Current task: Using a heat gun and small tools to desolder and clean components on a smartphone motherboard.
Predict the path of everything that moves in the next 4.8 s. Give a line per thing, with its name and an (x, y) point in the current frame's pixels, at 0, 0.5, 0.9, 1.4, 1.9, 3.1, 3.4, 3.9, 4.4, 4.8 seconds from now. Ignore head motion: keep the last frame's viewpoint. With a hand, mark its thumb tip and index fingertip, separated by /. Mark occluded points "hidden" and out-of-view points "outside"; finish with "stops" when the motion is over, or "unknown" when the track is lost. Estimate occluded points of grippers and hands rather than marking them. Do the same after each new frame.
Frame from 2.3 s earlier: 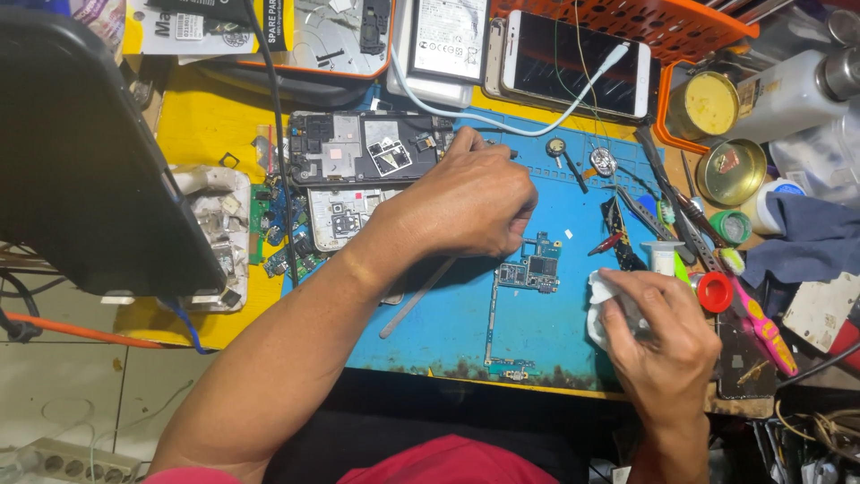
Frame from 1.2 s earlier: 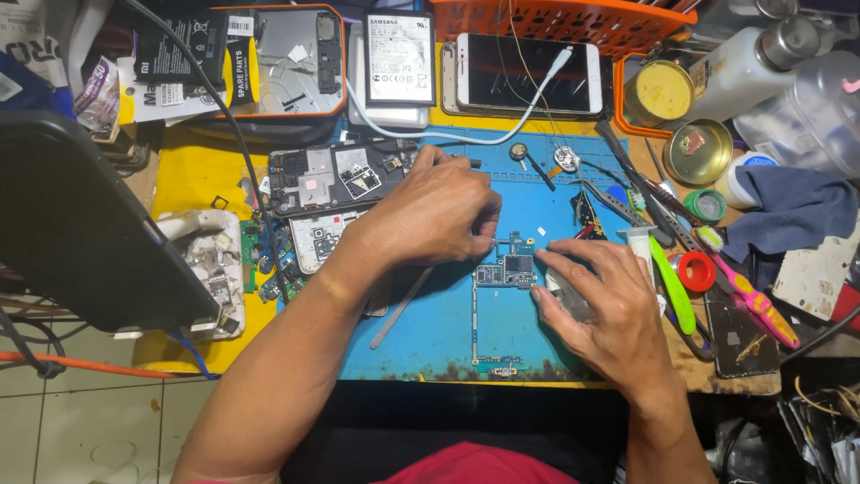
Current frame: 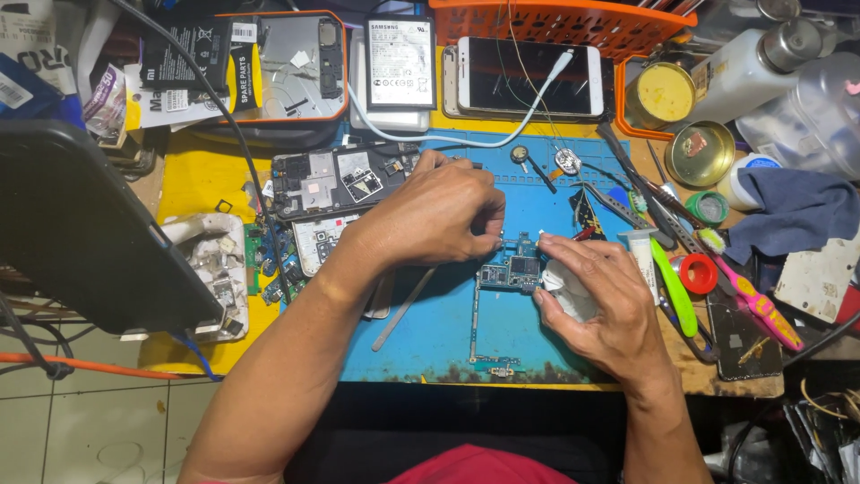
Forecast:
crumpled white tissue: (567, 289) (568, 288) (568, 286) (568, 289) (569, 289) (570, 293) (568, 289) (570, 294) (543, 307) (545, 300)
right hand: (538, 292)/(537, 242) (536, 292)/(538, 249) (541, 288)/(540, 247) (538, 287)/(538, 246) (543, 284)/(542, 246) (572, 286)/(565, 274) (556, 287)/(561, 273) (568, 285)/(564, 275) (542, 301)/(532, 281) (545, 287)/(536, 269)

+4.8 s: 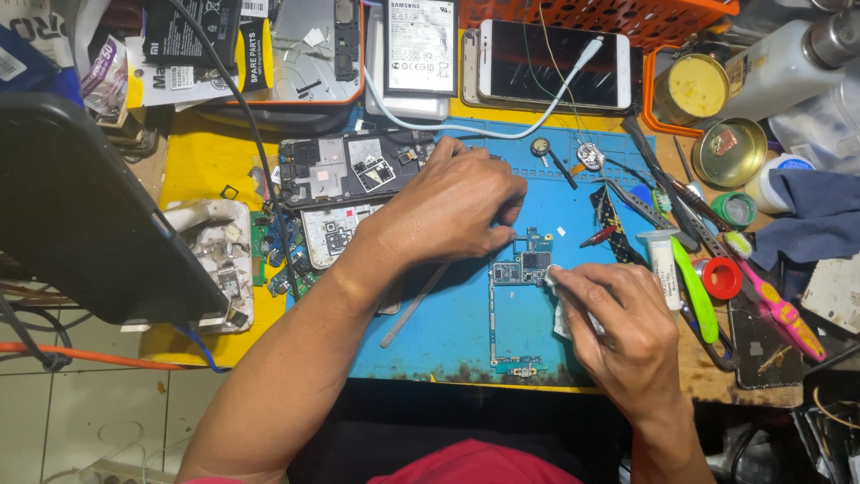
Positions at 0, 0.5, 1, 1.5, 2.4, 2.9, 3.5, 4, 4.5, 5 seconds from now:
crumpled white tissue: (562, 301) (546, 295) (543, 291) (567, 287) (555, 288) (550, 300) (542, 291) (542, 288) (598, 307) (588, 317)
right hand: (562, 287)/(554, 268) (543, 282)/(530, 260) (534, 275)/(529, 255) (567, 267)/(565, 244) (557, 269)/(544, 255) (548, 282)/(533, 276) (545, 288)/(530, 271) (547, 285)/(531, 257) (599, 282)/(606, 253) (587, 283)/(589, 272)

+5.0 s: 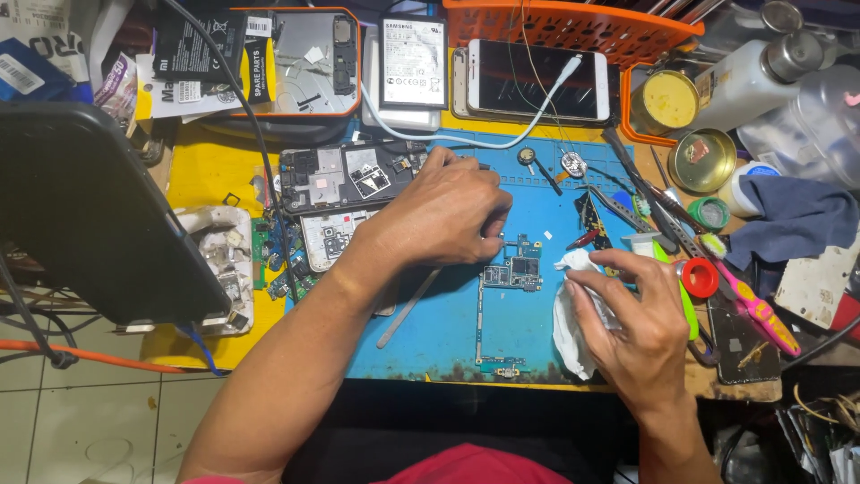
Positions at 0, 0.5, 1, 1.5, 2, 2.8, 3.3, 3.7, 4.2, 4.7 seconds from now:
crumpled white tissue: (575, 316) (590, 315) (580, 285) (555, 253) (556, 253) (545, 255) (563, 258) (555, 259) (558, 258) (541, 256)
right hand: (573, 283)/(574, 272) (569, 380)/(582, 341) (571, 295)/(582, 293) (524, 272)/(523, 261) (527, 290)/(515, 263) (518, 285)/(514, 270) (551, 276)/(546, 260) (530, 289)/(530, 277) (535, 285)/(530, 268) (522, 282)/(519, 272)

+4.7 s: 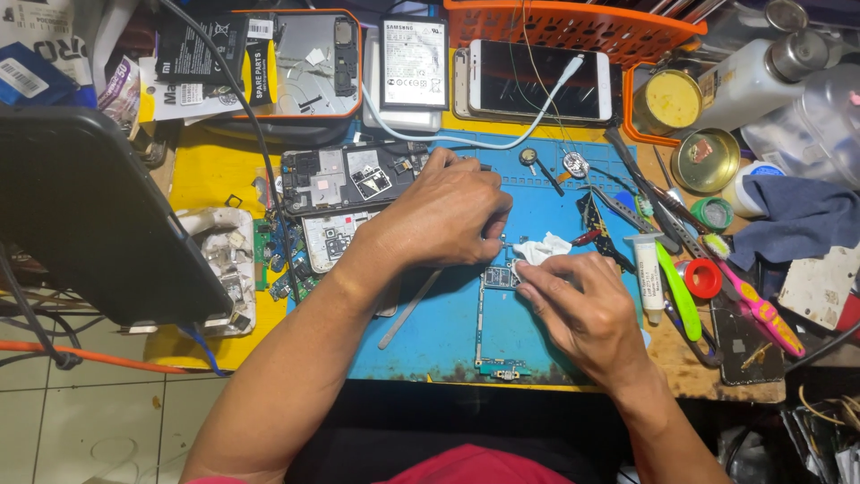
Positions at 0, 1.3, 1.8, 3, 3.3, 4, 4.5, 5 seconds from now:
crumpled white tissue: (543, 255) (564, 273) (583, 279) (582, 285) (568, 274) (583, 286) (582, 286) (562, 277)
right hand: (524, 282)/(520, 272) (541, 282)/(535, 274) (562, 266)/(562, 254) (562, 271)/(553, 260) (546, 290)/(535, 282) (566, 272)/(557, 263) (562, 273)/(555, 262) (543, 292)/(537, 284)

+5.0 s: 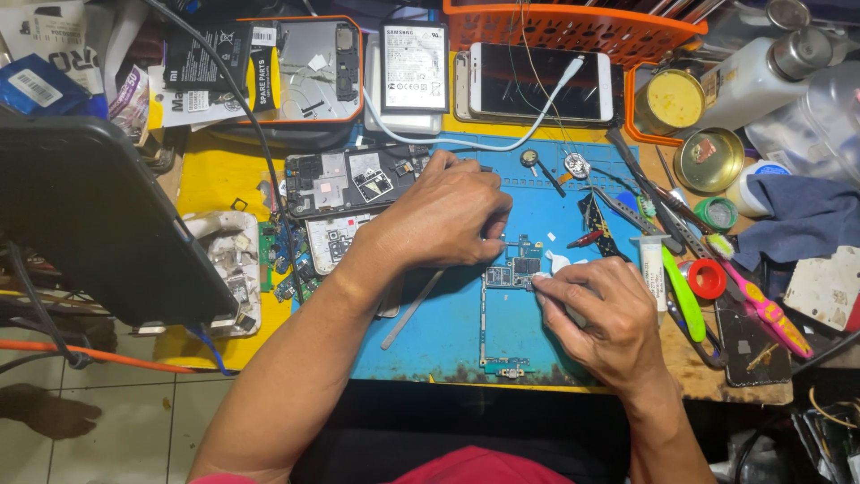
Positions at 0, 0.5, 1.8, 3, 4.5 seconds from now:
crumpled white tissue: (563, 277) (587, 287) (567, 275) (575, 285) (579, 287)
left hand: (496, 241)/(486, 236) (494, 242)/(485, 238) (494, 238)/(487, 235) (501, 239)/(495, 235) (505, 294)/(521, 221)
right hand: (545, 292)/(538, 285) (568, 275)/(569, 261) (542, 294)/(533, 287) (537, 297)/(558, 235) (536, 296)/(557, 239)

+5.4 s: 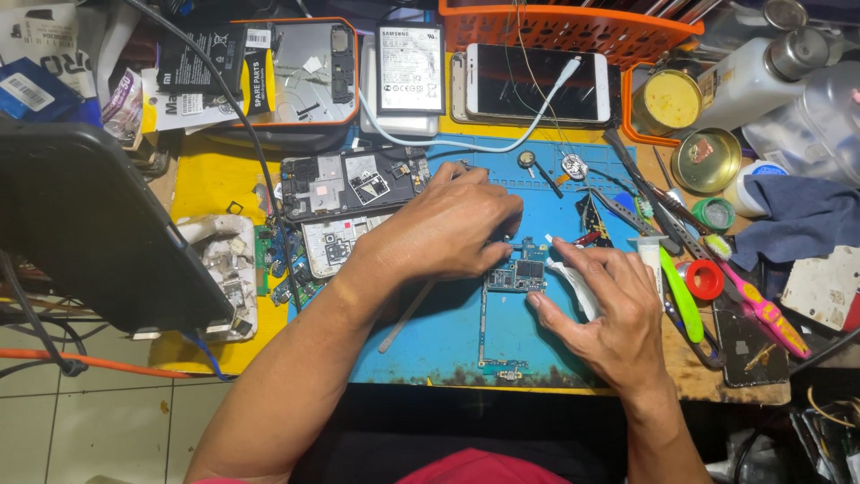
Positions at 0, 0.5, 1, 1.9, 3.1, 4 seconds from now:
L-shaped smartphone motherboard: (517, 276) (516, 278) (521, 277) (517, 252) (532, 250) (515, 259)
crumpled white tissue: (575, 289) (582, 282) (577, 291) (561, 280) (564, 284) (633, 293)
left hand: (512, 251)/(507, 233) (509, 247)/(507, 236) (515, 245)/(514, 233) (502, 272)/(530, 221) (536, 281)/(556, 207) (529, 244)/(522, 207)
right hand: (535, 296)/(555, 237) (568, 276)/(555, 256) (539, 302)/(557, 240) (511, 277)/(540, 222) (518, 283)/(535, 271) (615, 288)/(622, 275)

